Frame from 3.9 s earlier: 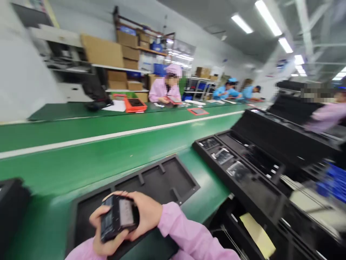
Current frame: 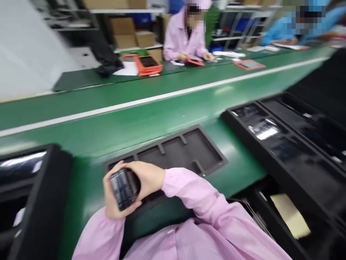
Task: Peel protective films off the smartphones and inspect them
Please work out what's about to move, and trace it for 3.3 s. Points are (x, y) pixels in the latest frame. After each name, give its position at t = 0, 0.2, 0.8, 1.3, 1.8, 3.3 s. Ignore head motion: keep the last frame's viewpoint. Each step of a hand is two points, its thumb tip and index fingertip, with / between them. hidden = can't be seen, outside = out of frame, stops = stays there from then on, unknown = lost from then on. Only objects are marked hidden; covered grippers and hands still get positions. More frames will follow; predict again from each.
stack of black smartphones: (125, 188) (127, 190) (123, 188) (127, 189) (130, 195) (140, 178)
left hand: (141, 203)/(118, 169) (141, 205)/(116, 169) (137, 207)/(115, 168) (137, 206)/(116, 171) (141, 216)/(116, 176) (150, 204)/(154, 202)
right hand: (129, 203)/(118, 170) (128, 202)/(118, 172) (123, 202)/(114, 171) (130, 200)/(120, 169) (133, 202)/(123, 172) (138, 183)/(136, 188)

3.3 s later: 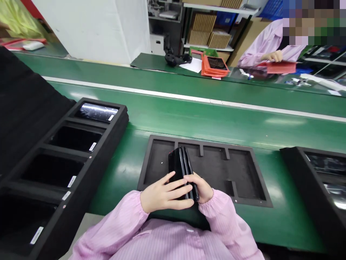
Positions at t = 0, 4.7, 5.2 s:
right hand: (182, 176)/(175, 179) outside outside

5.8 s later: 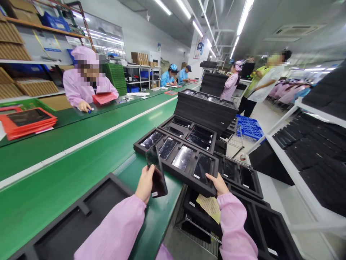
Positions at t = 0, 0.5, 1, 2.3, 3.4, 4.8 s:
stack of black smartphones: (156, 172) (173, 149) (182, 123) (176, 124) hidden hidden
empty black foam tray: (81, 224) (81, 224) (81, 224) (81, 224) (102, 239) hidden
yellow sticker sheet: (209, 207) (209, 207) (209, 207) (209, 207) (209, 207) (208, 215)
left hand: (154, 161)/(153, 165) (170, 165)/(167, 156) (172, 166)/(169, 162) (173, 166)/(169, 161) outside/(132, 254) (207, 210)/(202, 211)
right hand: (207, 173)/(212, 167) (178, 156)/(178, 154) (185, 120)/(186, 120) (177, 126)/(180, 124) (138, 241)/(150, 209) unknown

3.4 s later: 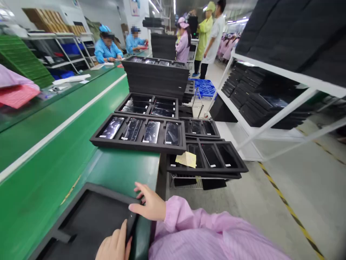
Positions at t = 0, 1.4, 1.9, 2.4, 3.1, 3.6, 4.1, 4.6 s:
empty black foam tray: (84, 231) hidden (216, 158) (211, 157) (207, 155) (208, 158) (206, 159) (205, 157)
yellow sticker sheet: (186, 159) (188, 164) (200, 159) (193, 160) (188, 159) stops
left hand: (128, 233)/(130, 222) (184, 162)/(182, 164) (192, 160)/(192, 163) (189, 163)/(186, 164) (177, 173)/(179, 170) (176, 174)/(177, 170) (173, 173)/(173, 170) (174, 173)/(173, 169)

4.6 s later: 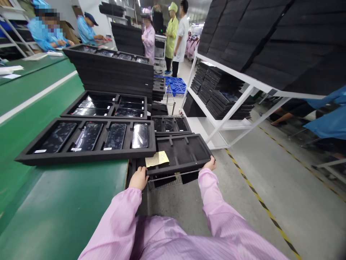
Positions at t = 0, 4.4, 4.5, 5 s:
right hand: (212, 155)/(212, 156) (70, 215)/(67, 201) (93, 196)/(93, 183) (89, 195)/(98, 182)

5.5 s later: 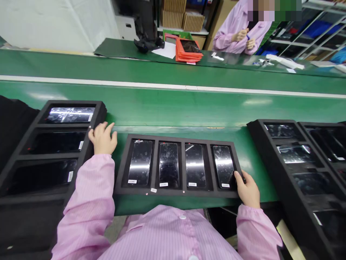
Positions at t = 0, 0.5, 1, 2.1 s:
left hand: (118, 131)/(117, 124) (112, 127)/(111, 119) (122, 130)/(122, 122) (127, 135)/(132, 133)
right hand: (235, 172)/(235, 171) (198, 147)/(206, 136) (141, 143)/(143, 139) (139, 142)/(136, 143)

